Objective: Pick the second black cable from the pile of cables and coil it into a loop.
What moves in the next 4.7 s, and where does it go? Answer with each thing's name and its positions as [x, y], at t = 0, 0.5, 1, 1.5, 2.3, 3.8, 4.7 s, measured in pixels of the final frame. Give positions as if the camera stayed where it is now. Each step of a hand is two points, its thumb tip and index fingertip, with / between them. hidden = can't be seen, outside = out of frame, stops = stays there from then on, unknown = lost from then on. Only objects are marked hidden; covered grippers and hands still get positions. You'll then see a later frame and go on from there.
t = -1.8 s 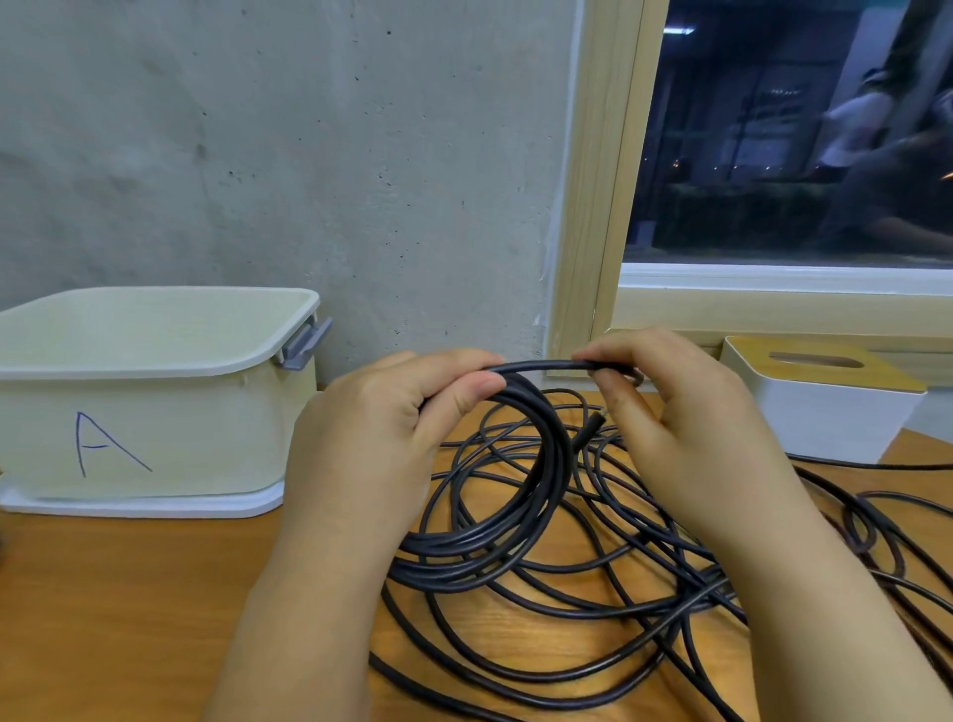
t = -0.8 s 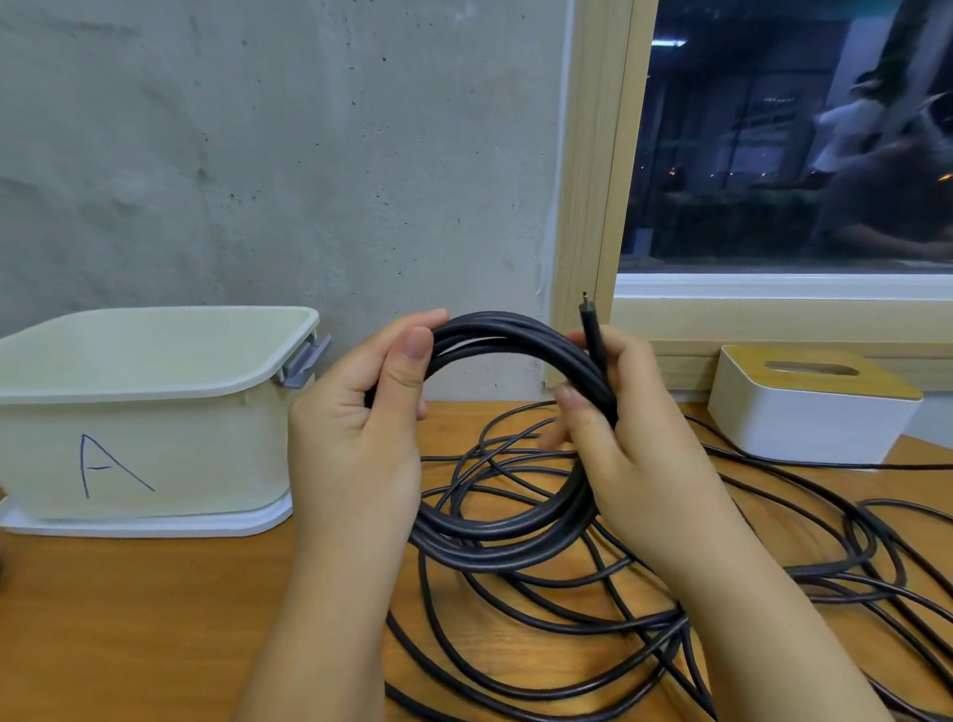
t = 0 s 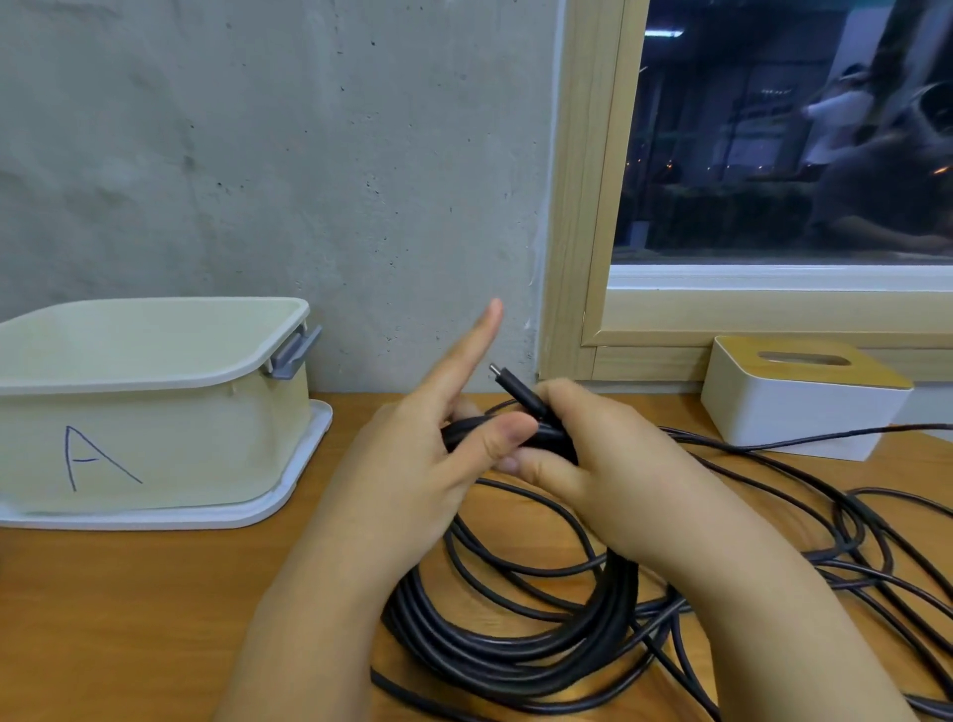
black cable wound in a coil: [509, 563] [513, 531] [491, 461] [493, 514] [481, 440] [501, 505] [485, 453]
left hand: [543, 404]/[508, 293] [505, 374]/[528, 367] [411, 324]/[437, 318] [537, 363]/[533, 366] [380, 305]/[435, 369] [477, 365]/[494, 382] [409, 336]/[446, 319]
right hand: [484, 451]/[505, 422] [491, 453]/[493, 391] [532, 400]/[530, 400] [486, 430]/[479, 392] [514, 417]/[529, 413] [507, 414]/[473, 368] [529, 389]/[507, 325]

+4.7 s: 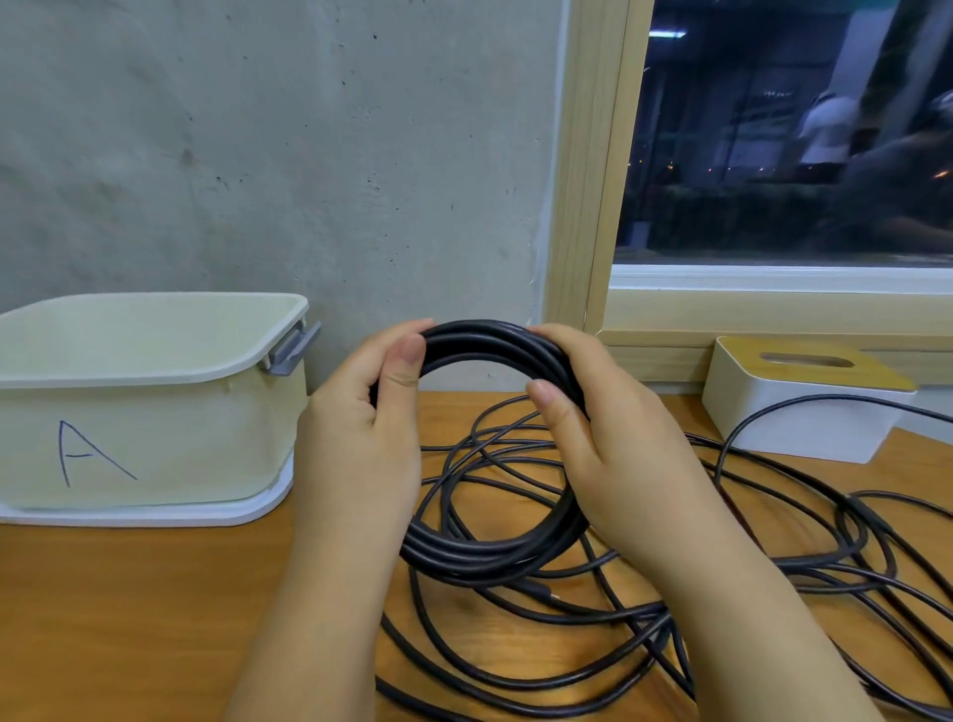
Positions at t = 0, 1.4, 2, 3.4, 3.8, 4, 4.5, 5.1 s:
black cable wound in a coil: [485, 451] [502, 447] [495, 500] [504, 501] [491, 471] [485, 450] [485, 439] [494, 518]
left hand: [409, 331]/[447, 315] [443, 330]/[475, 310] [497, 371]/[518, 352] [526, 391]/[522, 351] [465, 363]/[475, 343] [442, 345]/[454, 326] [411, 333]/[436, 332] [523, 419]/[521, 345]
right hand: [530, 387]/[509, 322] [539, 373]/[516, 332] [511, 430]/[500, 352] [515, 418]/[524, 332] [511, 407]/[578, 267] [513, 413]/[561, 285] [534, 383]/[534, 328] [485, 436]/[455, 375]

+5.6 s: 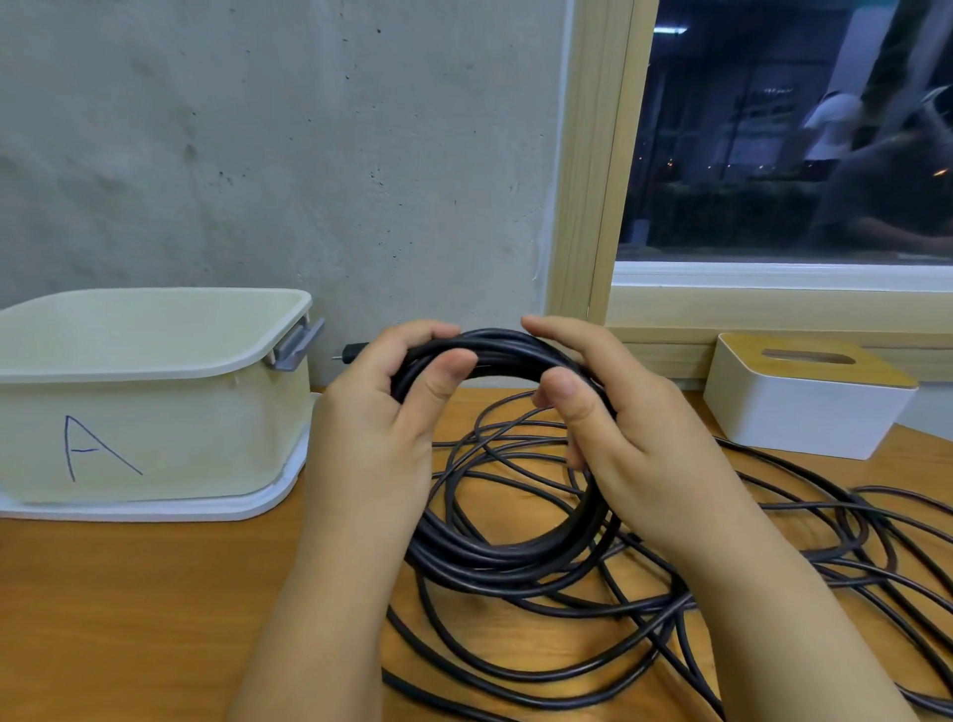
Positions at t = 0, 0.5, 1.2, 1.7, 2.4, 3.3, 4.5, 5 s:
black cable wound in a coil: [503, 464] [524, 493] [500, 520] [479, 455] [524, 506] [504, 479] [493, 434] [493, 508]
left hand: [469, 345]/[467, 332] [511, 374]/[472, 298] [513, 391]/[523, 305] [413, 329]/[432, 298] [524, 398]/[532, 326] [463, 385]/[471, 370] [432, 319]/[441, 292] [506, 379]/[514, 343]
right hand: [551, 371]/[516, 316] [523, 389]/[490, 343] [536, 377]/[481, 348] [532, 384]/[500, 336] [522, 393]/[491, 361] [529, 392]/[492, 341] [543, 375]/[532, 315] [490, 423]/[474, 353]

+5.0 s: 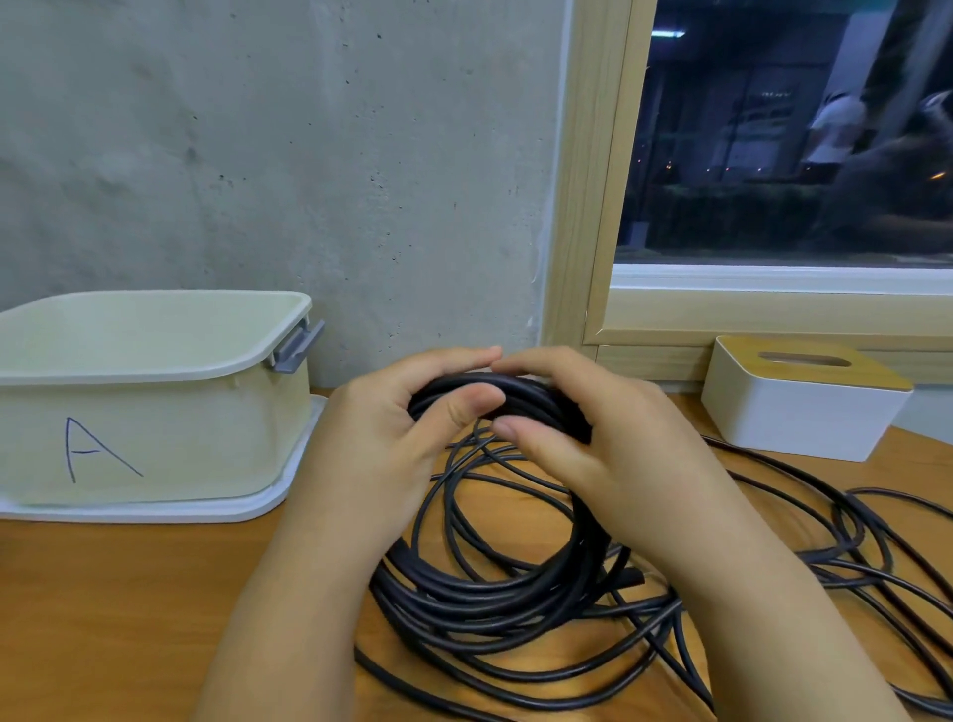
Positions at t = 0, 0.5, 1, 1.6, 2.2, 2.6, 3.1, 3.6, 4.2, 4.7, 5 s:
black cable wound in a coil: [491, 509] [481, 446] [487, 516] [501, 503] [472, 486] [467, 439] [477, 418] [526, 463] [516, 475] [519, 506] [504, 511]
left hand: [504, 382]/[512, 346] [424, 308]/[435, 296] [530, 354]/[533, 351] [526, 402]/[516, 379] [492, 393]/[483, 357] [415, 333]/[419, 327] [383, 301]/[407, 342] [523, 392]/[474, 282] [550, 390]/[528, 351] [553, 425]/[556, 390] [540, 418]/[527, 396]
right hand: [488, 425]/[472, 356] [528, 401]/[517, 346] [525, 429]/[493, 370] [529, 411]/[507, 361] [585, 380]/[550, 362] [609, 349]/[567, 324] [535, 393]/[538, 385] [562, 413]/[556, 395] [532, 430]/[516, 376] [517, 429]/[515, 395] [556, 400]/[526, 395]

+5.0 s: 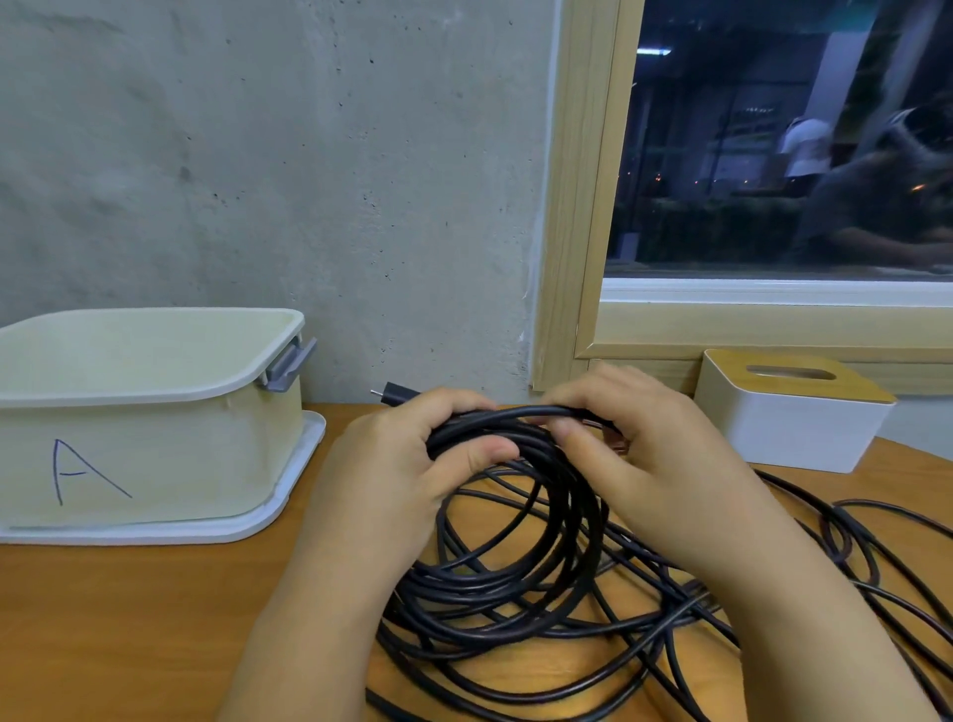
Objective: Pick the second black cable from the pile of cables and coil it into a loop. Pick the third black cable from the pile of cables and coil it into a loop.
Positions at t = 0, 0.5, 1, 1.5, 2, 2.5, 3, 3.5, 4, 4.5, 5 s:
black cable wound in a coil: [494, 533] [564, 559] [571, 509] [532, 510] [503, 562] [429, 654] [418, 667] [360, 641] outside outside outside
left hand: [529, 439]/[516, 417] [620, 497]/[593, 381] [582, 439]/[561, 326] [547, 403]/[513, 329] [458, 412]/[451, 426] [410, 554]/[407, 509] [387, 564]/[388, 534] [291, 585]/[298, 490] [41, 704]/[63, 603] outside/[79, 636] outside/[78, 693]
right hand: [546, 421]/[516, 416] [615, 370]/[598, 323] [602, 386]/[546, 426] [506, 483]/[530, 471] [519, 465]/[554, 428] [465, 550]/[485, 560] [479, 542]/[495, 558] [422, 506]/[435, 517] [194, 627]/[214, 630] [158, 601]/[192, 594] [118, 634]/[146, 581]

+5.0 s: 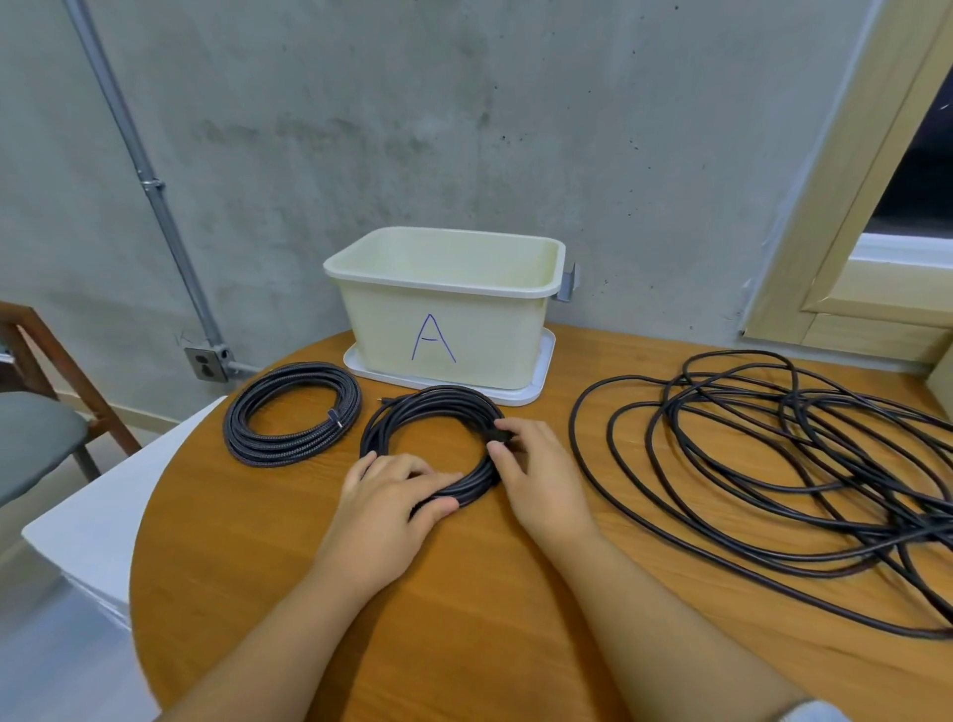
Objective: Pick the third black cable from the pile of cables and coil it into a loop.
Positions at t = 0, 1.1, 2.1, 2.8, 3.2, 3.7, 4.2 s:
loose tangle of black cable: [786, 476] [786, 476] [780, 479] [786, 498] [774, 494] [740, 504] [723, 502]
left hand: [460, 495]/[467, 465] [732, 569]/[711, 477] [829, 565]/[820, 488] [920, 694]/[835, 658] [876, 715]/[768, 701] outside/[875, 703] outside
right hand: [490, 437]/[492, 413] [800, 538]/[805, 473] outside outside outside outside outside

